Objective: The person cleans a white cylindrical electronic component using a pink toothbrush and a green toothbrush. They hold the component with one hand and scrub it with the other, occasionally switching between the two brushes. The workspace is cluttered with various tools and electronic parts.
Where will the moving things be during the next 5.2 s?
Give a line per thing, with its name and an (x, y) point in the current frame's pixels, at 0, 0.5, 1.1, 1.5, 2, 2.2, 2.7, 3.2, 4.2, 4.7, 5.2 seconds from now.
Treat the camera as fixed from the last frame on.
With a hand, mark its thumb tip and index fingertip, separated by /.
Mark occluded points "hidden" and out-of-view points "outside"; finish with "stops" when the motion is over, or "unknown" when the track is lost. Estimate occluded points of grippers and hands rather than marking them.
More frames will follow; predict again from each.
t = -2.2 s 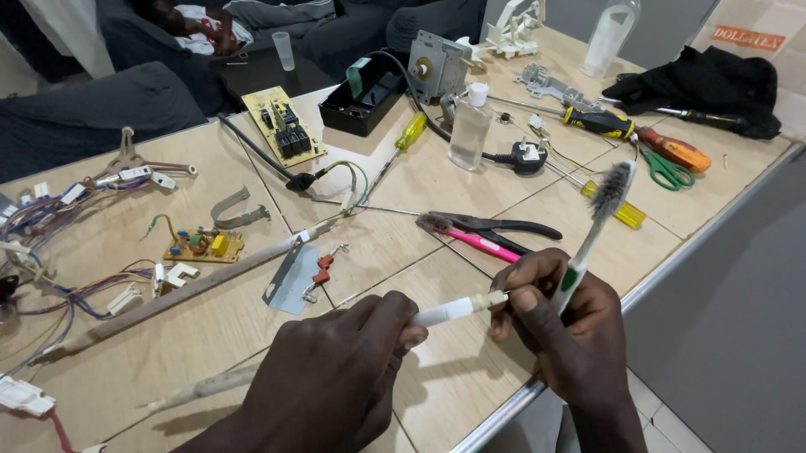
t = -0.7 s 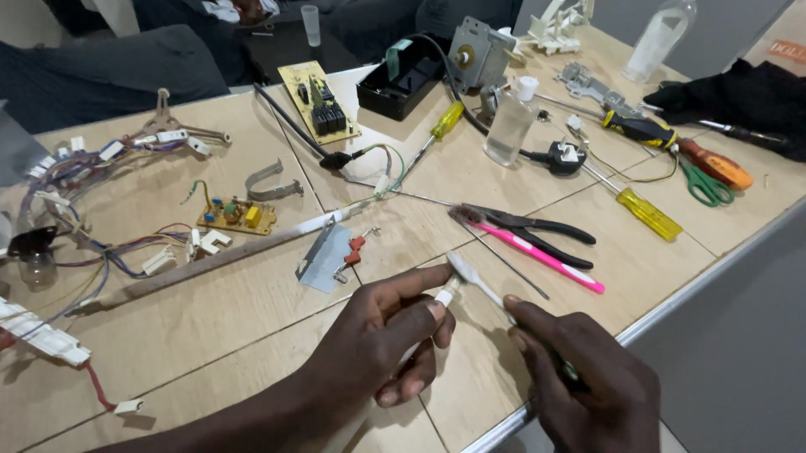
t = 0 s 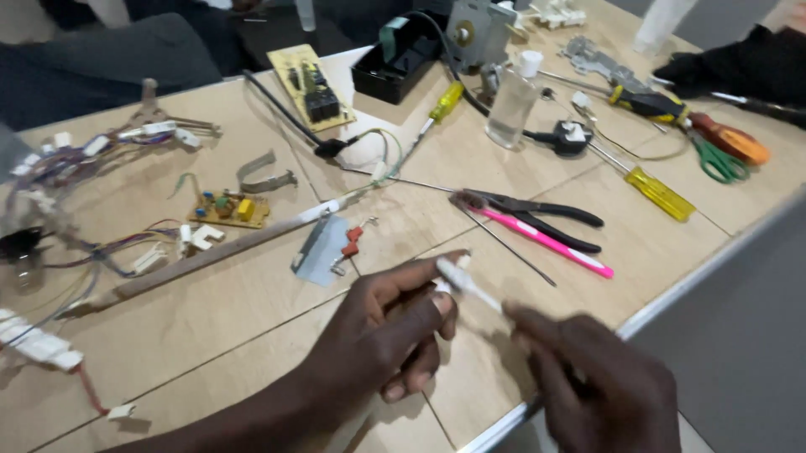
white cylindrical tube component: (393, 365) (389, 372) (380, 360) (358, 341) (357, 339) (362, 336) (371, 332) (374, 317) (377, 323) (374, 316) (375, 308)
green and white toothbrush: (514, 315) (531, 316) (516, 295) (471, 272) (444, 277) (446, 271) (454, 238) (467, 233) (475, 236) (538, 188) (480, 274)
left hand: (451, 298)/(471, 269) (454, 310)/(472, 261) (428, 274)/(462, 268) (412, 235)/(426, 249) (393, 239)/(394, 260) (395, 243)/(397, 252) (401, 246)/(423, 234) (399, 245)/(435, 203) (393, 256)/(440, 208) (393, 246)/(436, 207) (405, 238)/(426, 232)
right hand: (531, 334)/(511, 305) (531, 350)/(514, 325) (528, 306)/(518, 282) (499, 286)/(487, 262) (478, 282)/(470, 257) (476, 279)/(467, 262) (482, 251)/(471, 228) (495, 236)/(483, 215) (496, 245)/(485, 228) (563, 217)/(550, 190) (523, 246)/(517, 227)

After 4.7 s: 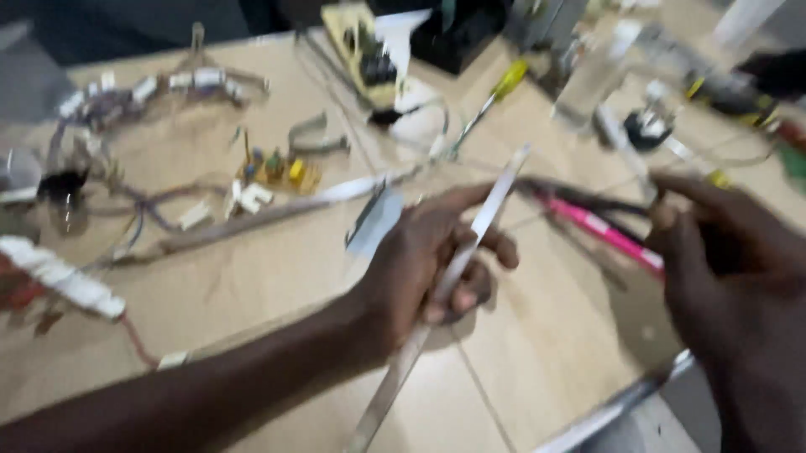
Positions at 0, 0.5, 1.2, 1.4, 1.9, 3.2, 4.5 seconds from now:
white cylindrical tube component: (433, 306) (440, 298) (432, 295) (438, 299) (438, 302) (436, 292) (448, 288)
green and white toothbrush: (647, 184) (564, 273) (564, 273) (564, 273) (564, 273) (587, 256) (686, 202)
pink toothbrush: (602, 229) (598, 225) (673, 210) (567, 245) (569, 237) (633, 274) (569, 248)
left hand: (466, 232)/(510, 196) (482, 225)/(502, 220) (471, 215)/(502, 194) (480, 225)/(510, 216) (478, 228)/(509, 225) (475, 213)/(499, 203) (495, 230)/(518, 224)
right hand: (657, 220)/(644, 188) (603, 248)/(597, 226) (671, 226)/(673, 209) (586, 255)/(565, 232) (599, 253)/(568, 226) (631, 294)/(633, 280) (573, 257)/(570, 234)

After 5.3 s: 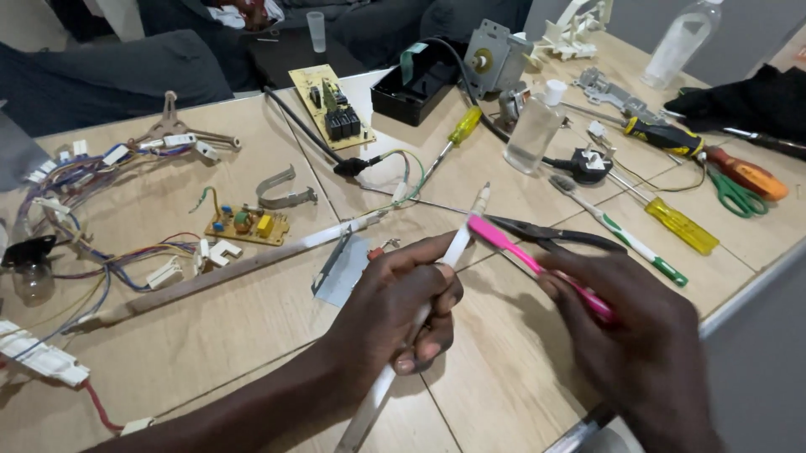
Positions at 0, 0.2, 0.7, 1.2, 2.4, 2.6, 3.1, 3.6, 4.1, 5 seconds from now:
white cylindrical tube component: (413, 327) (412, 327) (418, 331) (422, 334) (415, 339) (415, 343) (414, 338) (413, 337) stops
pink toothbrush: (540, 269) (575, 286) (585, 289) (584, 295) (560, 293) (533, 274) (550, 267) (547, 273) (550, 272) (549, 300)
left hand: (450, 269)/(480, 255) (452, 272)/(488, 248) (462, 283)/(476, 227) (467, 293)/(479, 225) (468, 296)/(482, 231) (468, 294)/(481, 229) (464, 290)/(476, 227) (460, 288)/(477, 231) (462, 292)/(474, 233) (454, 281)/(474, 228)
right hand: (548, 286)/(540, 263) (570, 296)/(567, 274) (583, 300)/(581, 279) (586, 305)/(580, 284) (564, 301)/(561, 279) (538, 285)/(532, 264) (548, 287)/(544, 264) (556, 294)/(539, 275) (552, 284)/(545, 265) (548, 316)/(550, 287)

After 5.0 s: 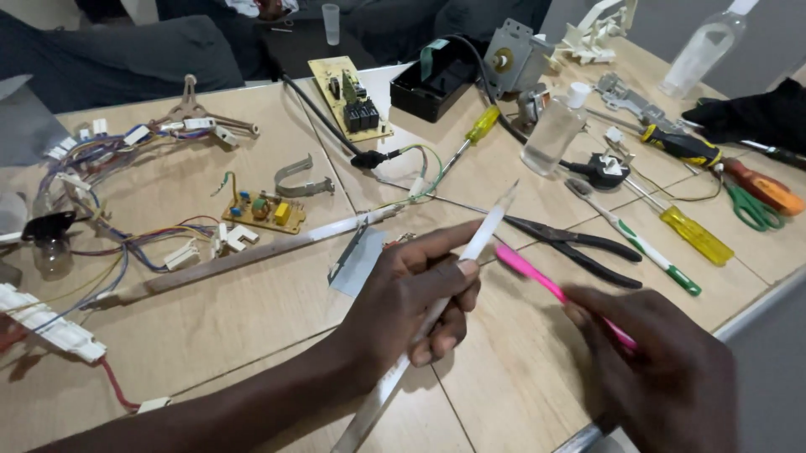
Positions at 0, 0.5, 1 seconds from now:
pink toothbrush: (565, 298) (534, 299) (621, 319)
left hand: (474, 273)/(493, 223) (451, 234)/(500, 262) (461, 247)/(491, 222)
right hand: (564, 313)/(568, 285) (549, 306)/(543, 282) (595, 344)/(574, 323)

